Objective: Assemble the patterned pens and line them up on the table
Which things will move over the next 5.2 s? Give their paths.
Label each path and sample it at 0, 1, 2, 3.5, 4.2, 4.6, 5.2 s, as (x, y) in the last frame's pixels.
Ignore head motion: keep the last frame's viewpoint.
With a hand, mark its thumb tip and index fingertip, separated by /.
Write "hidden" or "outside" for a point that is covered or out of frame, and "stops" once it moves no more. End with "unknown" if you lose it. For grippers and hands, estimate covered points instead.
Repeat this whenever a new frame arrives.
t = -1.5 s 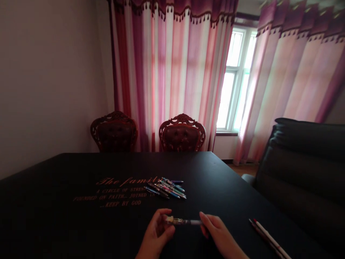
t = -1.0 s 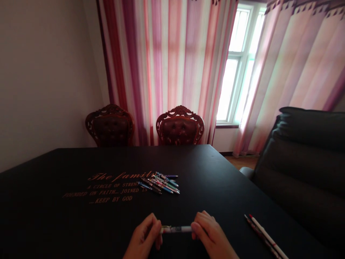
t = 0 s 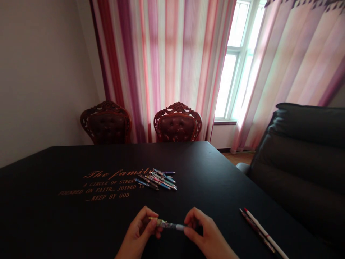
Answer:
patterned pen barrel: (164, 224) (163, 222) (157, 225) (156, 214) (158, 213) stops
grey pen grip section: (181, 227) (181, 226) (198, 212) (198, 215) (193, 217) (185, 231) (196, 216)
white ink refill: hidden hidden (184, 221) hidden (180, 224) (172, 235) (176, 229)
left hand: (159, 218)/(158, 221) (158, 216)/(158, 219) (157, 219)/(158, 213) (156, 229)/(165, 218) (155, 227)/(163, 220) (161, 242)/(166, 239) (158, 239)/(163, 241)
right hand: (185, 224)/(186, 229) (187, 226)/(185, 229) (198, 211)/(196, 212) (173, 251)/(164, 230) (198, 224)/(190, 217) (187, 234)/(184, 233) (196, 209)/(195, 212)

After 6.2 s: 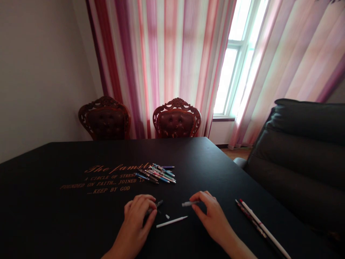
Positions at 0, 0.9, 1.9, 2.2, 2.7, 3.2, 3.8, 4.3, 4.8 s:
patterned pen barrel: (158, 205) (149, 197) (149, 200) (155, 204) (154, 201) (151, 199) (154, 202) (155, 205) (155, 205)
grey pen grip section: (189, 204) (185, 209) hidden hidden hidden hidden hidden hidden hidden
small white pen plug: (167, 217) (167, 217) (167, 217) (167, 217) (167, 217) (165, 208) (163, 198) (161, 200) hidden
small metal spring: (160, 212) (160, 212) (161, 200) (162, 197) hidden hidden hidden hidden hidden
left hand: (154, 212)/(156, 212) (148, 201)/(150, 198) (147, 206)/(150, 204) (150, 211)/(154, 209) (151, 208)/(153, 207) (150, 206)/(152, 205) (151, 208)/(154, 207) (151, 212)/(156, 209) (152, 211)/(156, 209)
right hand: (195, 205)/(192, 204) (190, 207)/(186, 202) (165, 200)/(162, 202) (167, 197)/(162, 199) (167, 199)/(161, 197) (168, 215)/(169, 217) (165, 198)/(163, 200) (165, 198)/(160, 202) (165, 200)/(159, 203)

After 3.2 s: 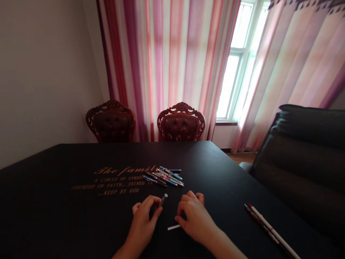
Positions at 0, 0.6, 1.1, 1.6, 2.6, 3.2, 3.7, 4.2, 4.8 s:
patterned pen barrel: (162, 201) (166, 204) (167, 207) (166, 207) (166, 203) (170, 206) (173, 213) (162, 199) (172, 210)
grey pen grip section: hidden hidden hidden hidden hidden (196, 211) (196, 211) (196, 212) (198, 199)
white ink refill: (174, 227) (174, 227) (174, 227) (174, 227) (180, 225) (185, 207) (190, 210) (165, 185) (181, 205)
small white pen plug: (176, 211) (174, 199) (173, 202) hidden hidden hidden hidden hidden hidden
left hand: (161, 208)/(163, 206) (163, 210)/(165, 209) (163, 213)/(167, 211) (164, 213)/(168, 211) (163, 211)/(166, 207) (164, 213)/(169, 210) (167, 216)/(174, 214) (165, 206)/(164, 205) (168, 216)/(172, 213)
right hand: (179, 218)/(180, 219) (177, 200)/(176, 201) (178, 200)/(174, 203) (178, 201)/(172, 205) (191, 221)/(189, 221) (199, 208)/(198, 211) (198, 208)/(196, 202) (203, 210)/(200, 206) (206, 200)/(203, 199)

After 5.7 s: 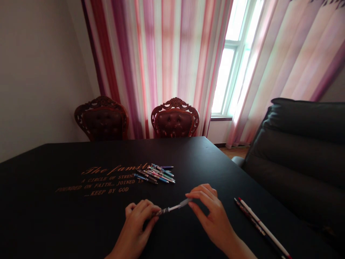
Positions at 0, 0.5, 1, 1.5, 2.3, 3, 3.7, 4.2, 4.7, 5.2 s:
patterned pen barrel: (163, 212) (163, 212) (164, 212) (163, 212) (163, 213) hidden hidden (165, 215) stops
grey pen grip section: (185, 202) (182, 206) (181, 206) (186, 202) (185, 202) (187, 202) (182, 206) (179, 208) (179, 215) (177, 214)
left hand: (156, 218)/(162, 215) (157, 218)/(163, 215) (157, 219)/(163, 216) (157, 217)/(163, 215) (156, 219)/(166, 204) (152, 221)/(171, 208) (153, 220)/(170, 206) (157, 222)/(169, 209) stops
right hand: (192, 202)/(187, 198) (187, 206)/(186, 204) (187, 207)/(185, 204) (192, 202)/(190, 200) (191, 201)/(189, 201) (194, 198)/(192, 197) (188, 205)/(187, 204) (186, 207)/(184, 207) (183, 207)/(187, 218) (181, 212)/(184, 215)

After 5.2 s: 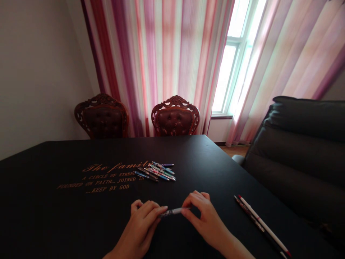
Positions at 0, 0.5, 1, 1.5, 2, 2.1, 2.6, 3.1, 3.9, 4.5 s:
patterned pen barrel: (167, 213) (167, 214) (167, 211) (166, 198) (165, 204) (164, 205) (164, 206) (169, 200) (253, 209) hidden
grey pen grip section: (177, 211) (178, 211) (177, 209) (185, 196) (184, 200) (182, 201) (183, 202) (187, 200) (272, 230) hidden
left hand: (159, 218)/(170, 208) (158, 218)/(169, 211) (156, 217)/(167, 209) (149, 195)/(157, 196) (152, 205)/(152, 205) (152, 206)/(151, 207) (152, 207)/(150, 207) (154, 200)/(158, 197) (156, 203)/(159, 201) (156, 201)/(160, 204)
right hand: (182, 209)/(185, 212) (182, 207)/(187, 217) (182, 206)/(186, 215) (190, 196)/(190, 200) (188, 200)/(189, 204) (188, 201)/(188, 204) (187, 201)/(188, 205) (192, 198)/(190, 197) (284, 239)/(277, 234) unknown

